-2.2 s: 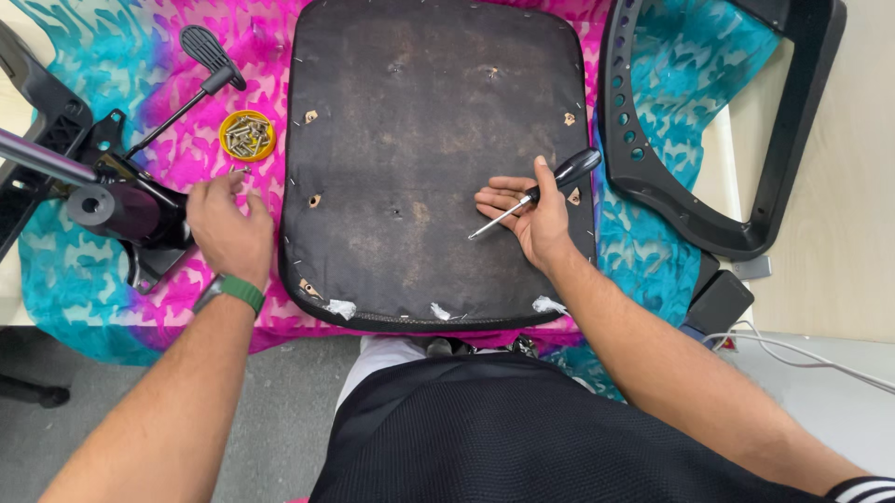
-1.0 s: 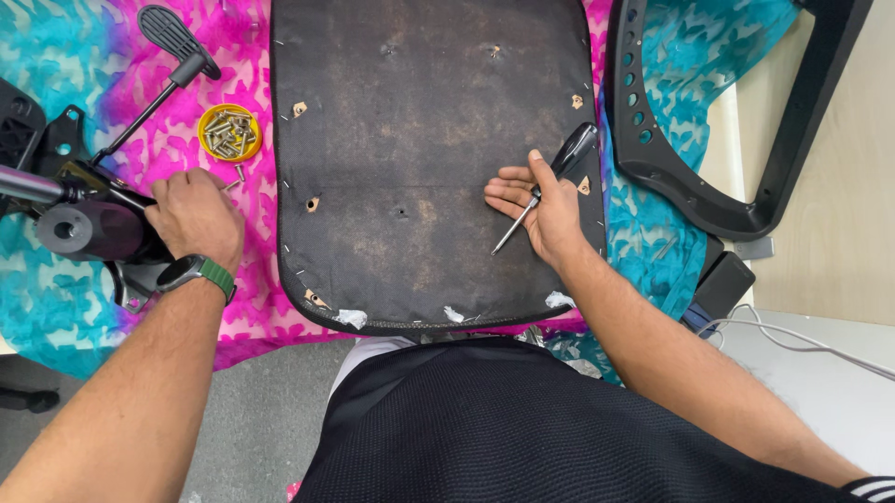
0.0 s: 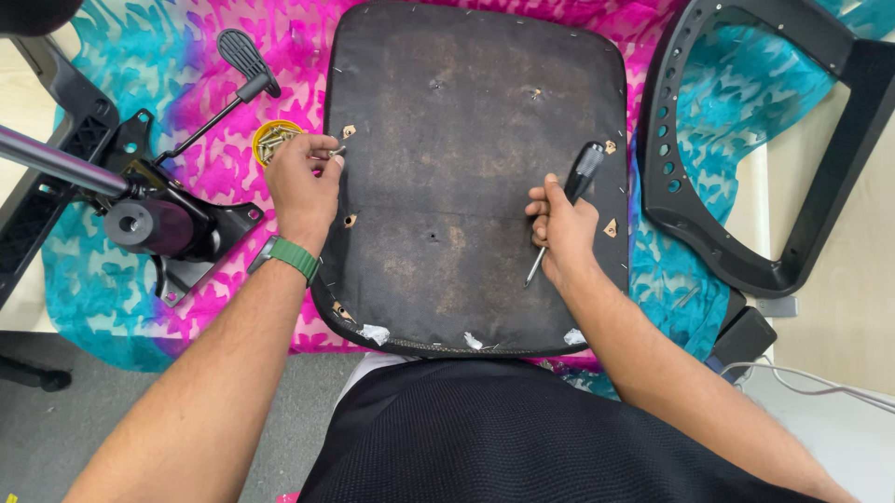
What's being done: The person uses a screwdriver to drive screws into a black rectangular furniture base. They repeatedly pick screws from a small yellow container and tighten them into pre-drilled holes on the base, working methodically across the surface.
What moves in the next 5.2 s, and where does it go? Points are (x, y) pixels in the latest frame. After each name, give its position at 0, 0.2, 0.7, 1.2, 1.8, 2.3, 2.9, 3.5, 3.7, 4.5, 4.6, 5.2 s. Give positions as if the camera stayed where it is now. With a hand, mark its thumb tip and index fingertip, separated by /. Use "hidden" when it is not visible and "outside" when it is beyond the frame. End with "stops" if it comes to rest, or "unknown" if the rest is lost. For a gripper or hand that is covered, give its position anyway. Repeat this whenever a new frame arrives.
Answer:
black-handled screwdriver: (568, 204) (534, 168) (489, 122) (468, 111) (448, 100) (392, 50) (330, 29) (313, 31) (310, 32) (311, 31) (309, 34) (302, 37)
small metal screw: (336, 151) (328, 140) (347, 126) (345, 122) (339, 118) stops
left hand: (337, 159)/(332, 146) (326, 147)/(322, 135) (337, 122)/(341, 112) (338, 118)/(345, 112) (341, 121)/(342, 104) (344, 127)/(335, 110) (345, 124)/(338, 117) (343, 123)/(336, 115) (344, 124)/(336, 115) stops
right hand: (550, 177)/(536, 194) (516, 154)/(509, 171) (466, 112)/(463, 129) (445, 105)/(447, 123) (444, 81)/(429, 95) (377, 61)/(398, 21) (326, 41)/outside (309, 47)/outside (306, 48)/outside (306, 43)/outside (307, 49)/outside (295, 48)/outside

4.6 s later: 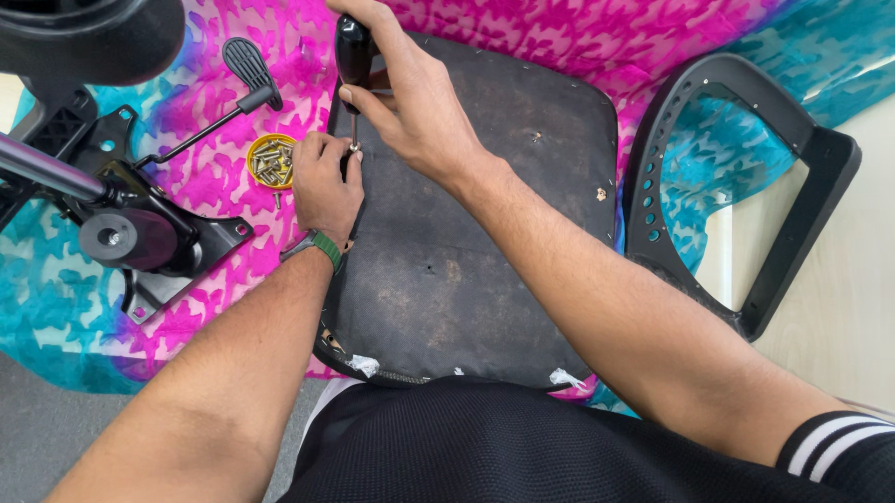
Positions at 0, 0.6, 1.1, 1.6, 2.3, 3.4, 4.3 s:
left hand: (358, 155)/(349, 143) (364, 154)/(351, 147) (363, 162)/(351, 142) (89, 188)/(176, 92) outside (356, 151)/(345, 136) (354, 146)/(344, 138)
right hand: (346, 87)/(341, 6) (336, 86)/(332, 13) (340, 72)/(328, 4) (339, 67)/outside (334, 71)/outside (340, 72)/outside (334, 69)/(323, 5)

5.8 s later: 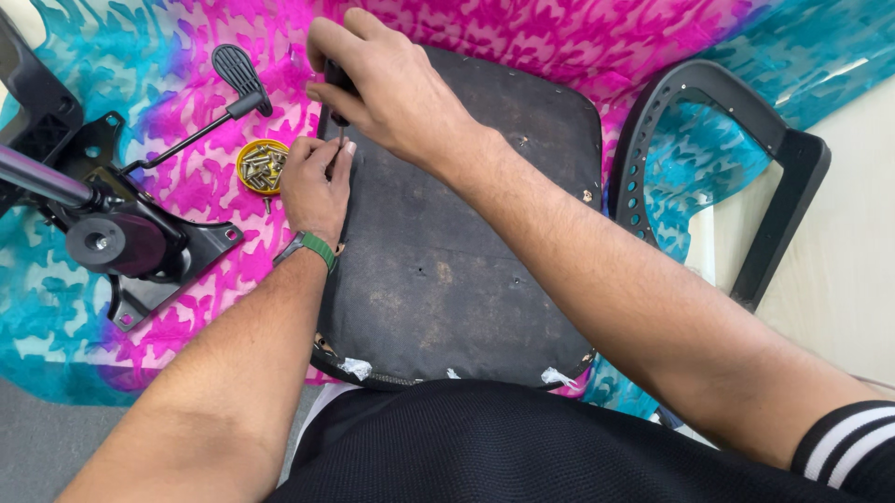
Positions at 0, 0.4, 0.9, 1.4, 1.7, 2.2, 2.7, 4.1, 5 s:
right hand: (316, 86)/(322, 53) (309, 83)/(323, 51) (310, 72)/(340, 71) (315, 76)/(336, 56) (308, 63)/(315, 49) (306, 78)/(322, 65) (301, 65)/(324, 56) (315, 97)/(308, 55) (312, 99)/(304, 53)

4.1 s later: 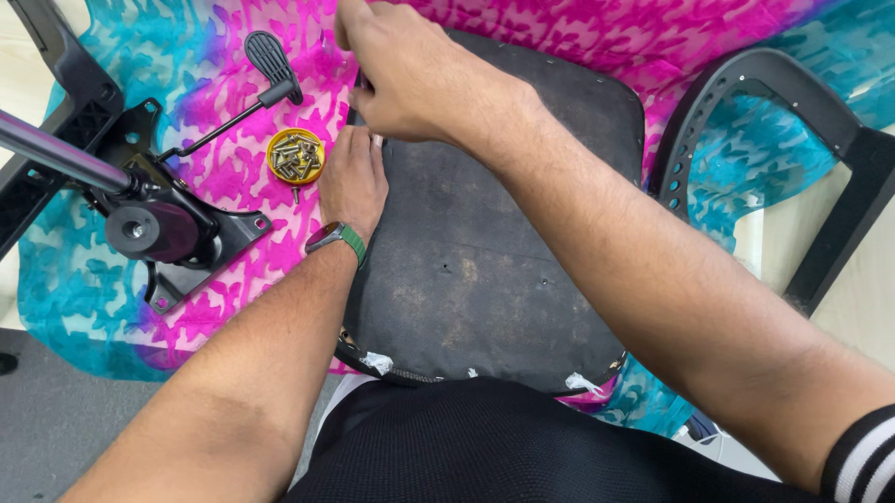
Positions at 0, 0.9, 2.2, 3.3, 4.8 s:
right hand: (358, 83)/(354, 40) (355, 84)/(350, 37) (363, 76)/(355, 55) (345, 79)/(372, 56) (348, 86)/(373, 60)

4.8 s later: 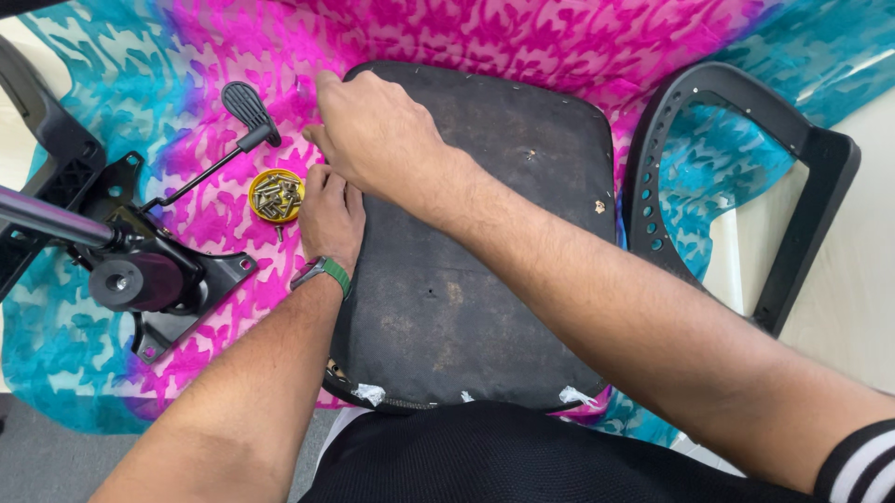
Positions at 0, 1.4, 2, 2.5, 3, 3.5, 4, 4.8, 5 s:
black-handled screwdriver: hidden (337, 129) (345, 148) (325, 143) (337, 147) (347, 142) (335, 133) (320, 146) (343, 143)
right hand: (321, 136)/(343, 109) (336, 132)/(315, 85) (343, 143)/(332, 106) (324, 148)/(317, 128) (333, 140)/(323, 129) (349, 144)/(335, 113) (318, 131)/(327, 117) (335, 151)/(307, 132) (322, 114)/(355, 111)

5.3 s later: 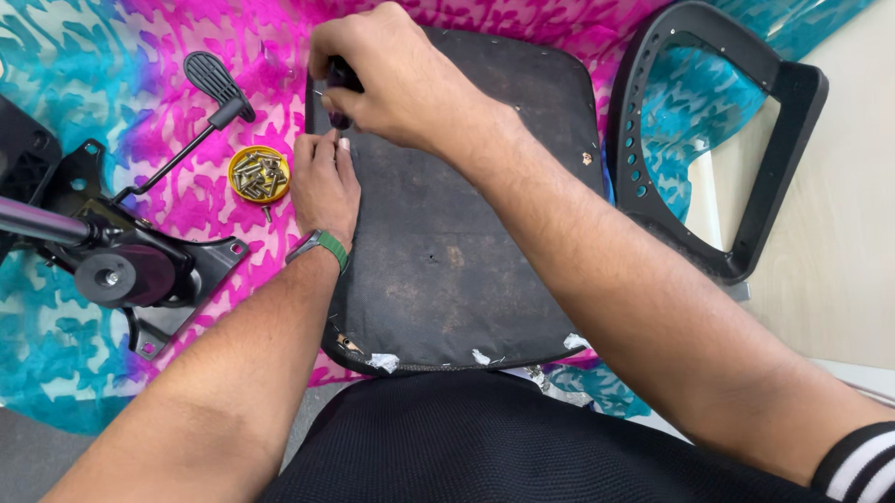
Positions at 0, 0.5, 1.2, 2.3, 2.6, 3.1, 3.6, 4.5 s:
black-handled screwdriver: (340, 98) (344, 108) (341, 99) (500, 174) stops
left hand: (345, 141)/(336, 128) (349, 148)/(330, 141) (344, 141)/(335, 140) (357, 142)/(339, 143) (354, 147)/(360, 137) (356, 140)/(351, 132) (352, 143)/(352, 134) (353, 150)/(356, 140)
right hand: (311, 93)/(314, 67) (324, 92)/(357, 90) (329, 118)/(331, 89) (543, 180)/(524, 191) stops

